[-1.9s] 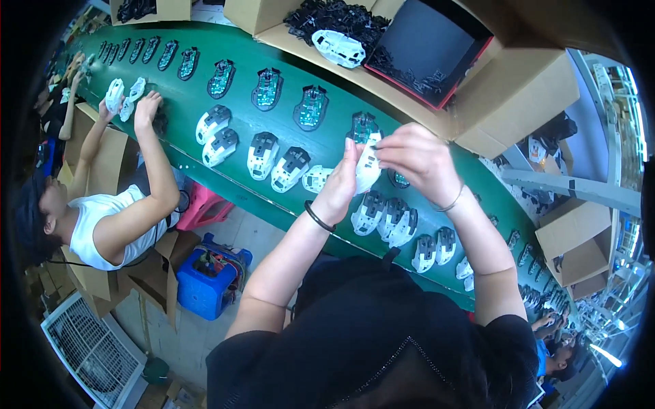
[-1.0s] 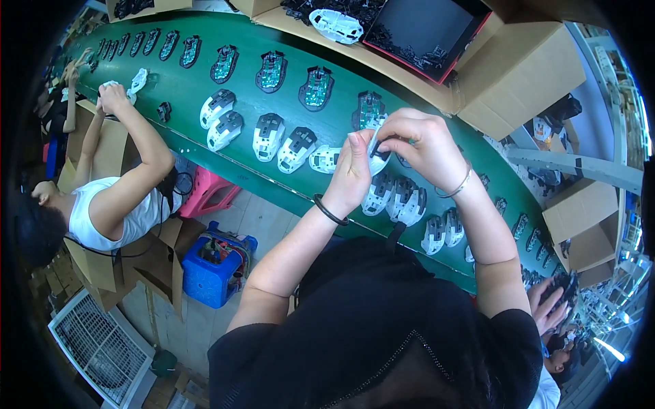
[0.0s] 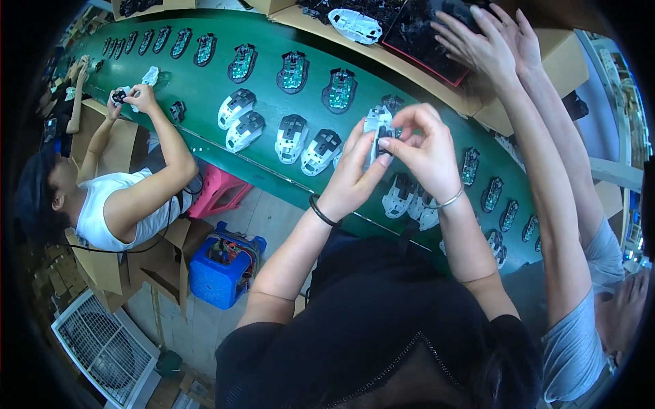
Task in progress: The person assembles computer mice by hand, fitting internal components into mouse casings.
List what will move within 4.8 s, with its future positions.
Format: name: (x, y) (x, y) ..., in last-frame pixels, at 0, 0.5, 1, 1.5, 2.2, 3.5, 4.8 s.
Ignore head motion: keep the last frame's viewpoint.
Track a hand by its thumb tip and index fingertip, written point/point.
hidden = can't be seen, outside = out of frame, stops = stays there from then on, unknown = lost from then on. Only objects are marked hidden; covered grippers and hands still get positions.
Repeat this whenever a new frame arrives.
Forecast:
white mouse casing: (378, 133) (365, 120) (350, 96) (298, 85) (285, 90) (387, 138) (371, 132)
black side-button piece: (385, 138) (369, 121) (354, 98) (297, 82) (286, 84) hidden hidden
small black plastic insert: hidden hidden hidden hidden (342, 0) (391, 122) (383, 129)
left hand: (382, 158)/(384, 131) (356, 140)/(364, 123) (342, 118)/(348, 107) (286, 93)/(299, 83) (267, 86)/(281, 74) (368, 135)/(376, 98) (354, 123)/(368, 96)
right hand: (387, 143)/(393, 115) (361, 132)/(376, 90) (345, 113)/(359, 77) (308, 36)/(312, 20) outside (411, 129)/(412, 115) (390, 131)/(395, 122)

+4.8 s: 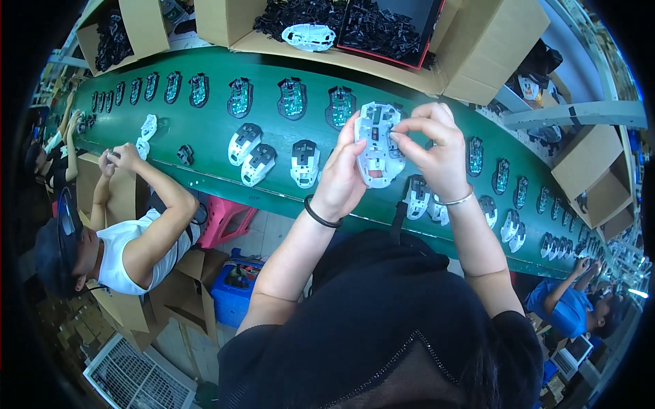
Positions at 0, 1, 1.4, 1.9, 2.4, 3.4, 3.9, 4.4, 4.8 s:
white mouse casing: (379, 144) (375, 144) (374, 145) (387, 141) (542, 231) hidden hidden hidden hidden
small black plastic insert: (390, 140) (376, 144) (368, 141) (384, 140) hidden hidden hidden hidden hidden
white mouse casing: hidden hidden hidden hidden hidden (418, 157) (389, 166) (386, 150) (370, 147)
left hand: (363, 139)/(368, 111) (374, 162)/(361, 109) (365, 159)/(358, 108) (378, 153)/(374, 106) (406, 168)/(407, 155) (419, 147)/(413, 131) (380, 156)/(381, 147) (376, 141)/(376, 130) (360, 141)/(359, 127)
right hand: (396, 140)/(400, 131) (390, 148)/(392, 138) (386, 148)/(388, 134) (391, 151)/(402, 128) (535, 234)/(545, 229) (437, 112)/(435, 106) (396, 52)/(394, 55) (397, 43)/(393, 43) (395, 31)/(391, 23)

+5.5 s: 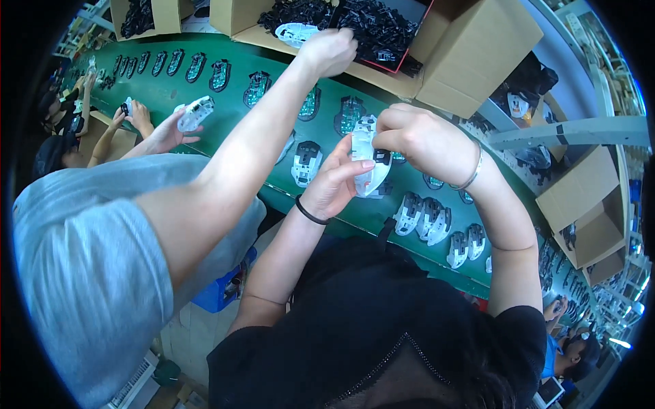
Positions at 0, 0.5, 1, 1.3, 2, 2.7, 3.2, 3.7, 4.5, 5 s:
white mouse casing: (368, 156) (366, 165) (349, 170) (306, 164) (297, 147) (348, 151) (350, 161) (347, 157) (418, 184) (511, 269)
black side-button piece: (382, 155) (378, 161) (360, 164) (307, 155) hidden hidden hidden hidden hidden hidden
small black plastic insert: hidden hidden hidden hidden hidden (354, 146) (348, 158) (342, 157) (422, 180) hidden
left hand: (368, 160)/(369, 131) (373, 177)/(363, 133) (357, 184)/(346, 142) (308, 166)/(304, 145) (295, 148)/(294, 131) (348, 175)/(334, 126) (348, 175)/(336, 137) (342, 169)/(333, 134) (406, 190)/(401, 157) (436, 243)/(454, 232)
right hand: (398, 149)/(395, 146) (375, 172)/(371, 134) (353, 178)/(351, 144) (320, 22)/(319, 23) (305, 2)/outside (356, 157)/(365, 149) (353, 159)/(364, 162) (349, 152)/(358, 155) (433, 196)/(433, 178) (505, 269)/(514, 267)

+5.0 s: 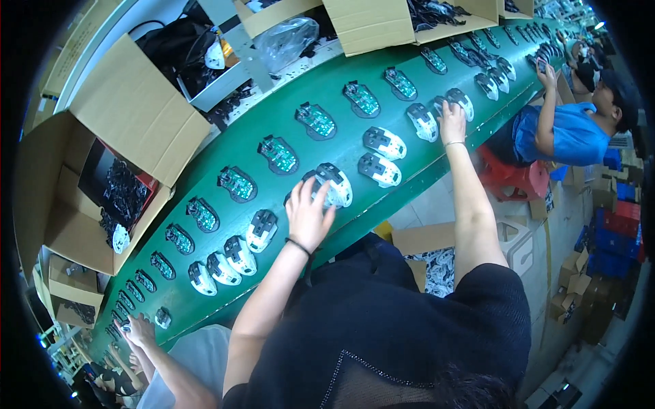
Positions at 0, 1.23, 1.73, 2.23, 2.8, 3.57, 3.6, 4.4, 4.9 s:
white mouse casing: hidden (335, 164) (207, 278) (179, 267) (175, 272) (134, 260) (132, 261) (126, 266) (170, 264)
black side-button piece: hidden hidden hidden (115, 166) (114, 171) (108, 218) (107, 222) (93, 203) (158, 239)
left hand: (330, 209)/(328, 184) (285, 218)/(258, 203) (203, 280)/(197, 269) (173, 269)/(170, 259) (170, 275)/(167, 263) (128, 268)/(127, 248) (125, 268)/(123, 247) (118, 270)/(116, 248) (156, 272)/(160, 246)
right hand: (440, 117)/(444, 104) (340, 164)/(339, 142) (119, 175)/(120, 177) (112, 162)/(109, 163) (108, 173)/(115, 166) (97, 210)/(106, 208) (98, 214)/(107, 212) (92, 209)/(95, 195) (154, 237)/(148, 229)

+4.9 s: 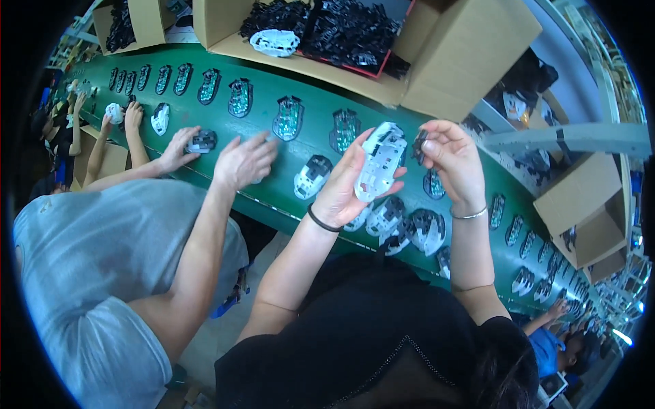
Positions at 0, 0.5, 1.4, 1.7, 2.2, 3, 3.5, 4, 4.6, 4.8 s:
white mouse casing: (380, 162) (387, 213) (375, 199) (373, 201) (376, 205) (371, 202) (347, 200) (325, 202) (254, 199) (250, 196)
black side-button piece: (420, 145) (429, 217) (389, 212) (382, 213) (399, 198) (372, 186) (359, 195) (333, 196) (261, 188) (256, 183)
left hand: (363, 147)/(381, 132) (362, 188)/(406, 193) (363, 176)/(379, 172) (385, 228)/(374, 172) (366, 203)/(378, 177) (334, 187)/(370, 184) (360, 224)/(348, 161) (331, 226)/(325, 164) (249, 199)/(250, 177) (248, 195)/(250, 177)
right hand: (424, 142)/(423, 126) (437, 209)/(440, 195) (393, 213)/(392, 198) (387, 210)/(392, 191) (404, 203)/(404, 191) (376, 199)/(374, 188) (358, 204)/(362, 169) (327, 206)/(327, 171) (277, 13)/(275, 14) (275, 9)/(274, 11)

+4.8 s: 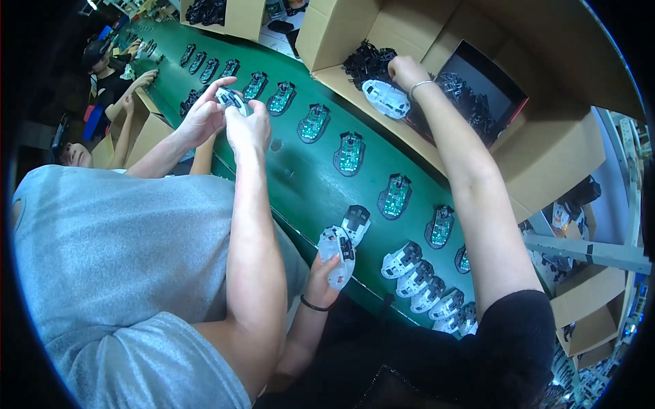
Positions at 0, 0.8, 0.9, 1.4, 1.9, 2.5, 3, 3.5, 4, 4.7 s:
white mouse casing: (337, 257) (445, 273) (456, 282) (469, 310) (465, 310) (462, 307) (455, 298) (456, 293) (446, 289) (497, 314)
small black plastic insert: hidden (469, 274) (478, 285) (476, 317) (470, 314) (467, 308) (460, 300) (464, 297) (448, 286) (500, 312)
left hand: (337, 256)/(339, 238) (438, 282)/(448, 248) (448, 290)/(459, 257) (461, 320)/(478, 287) (458, 318)/(474, 284) (453, 313)/(472, 283) (444, 305)/(462, 273) (448, 302)/(462, 267) (440, 296)/(454, 265) (453, 306)/(460, 276)
right hand: (398, 73)/(396, 74) (477, 279)/(477, 273) (481, 290)/(482, 285) (476, 320)/(485, 313) (471, 313)/(482, 309) (471, 312)/(478, 308) (466, 304)/(470, 297) (466, 306)/(482, 297) (456, 305)/(475, 289) (498, 324)/(503, 316)

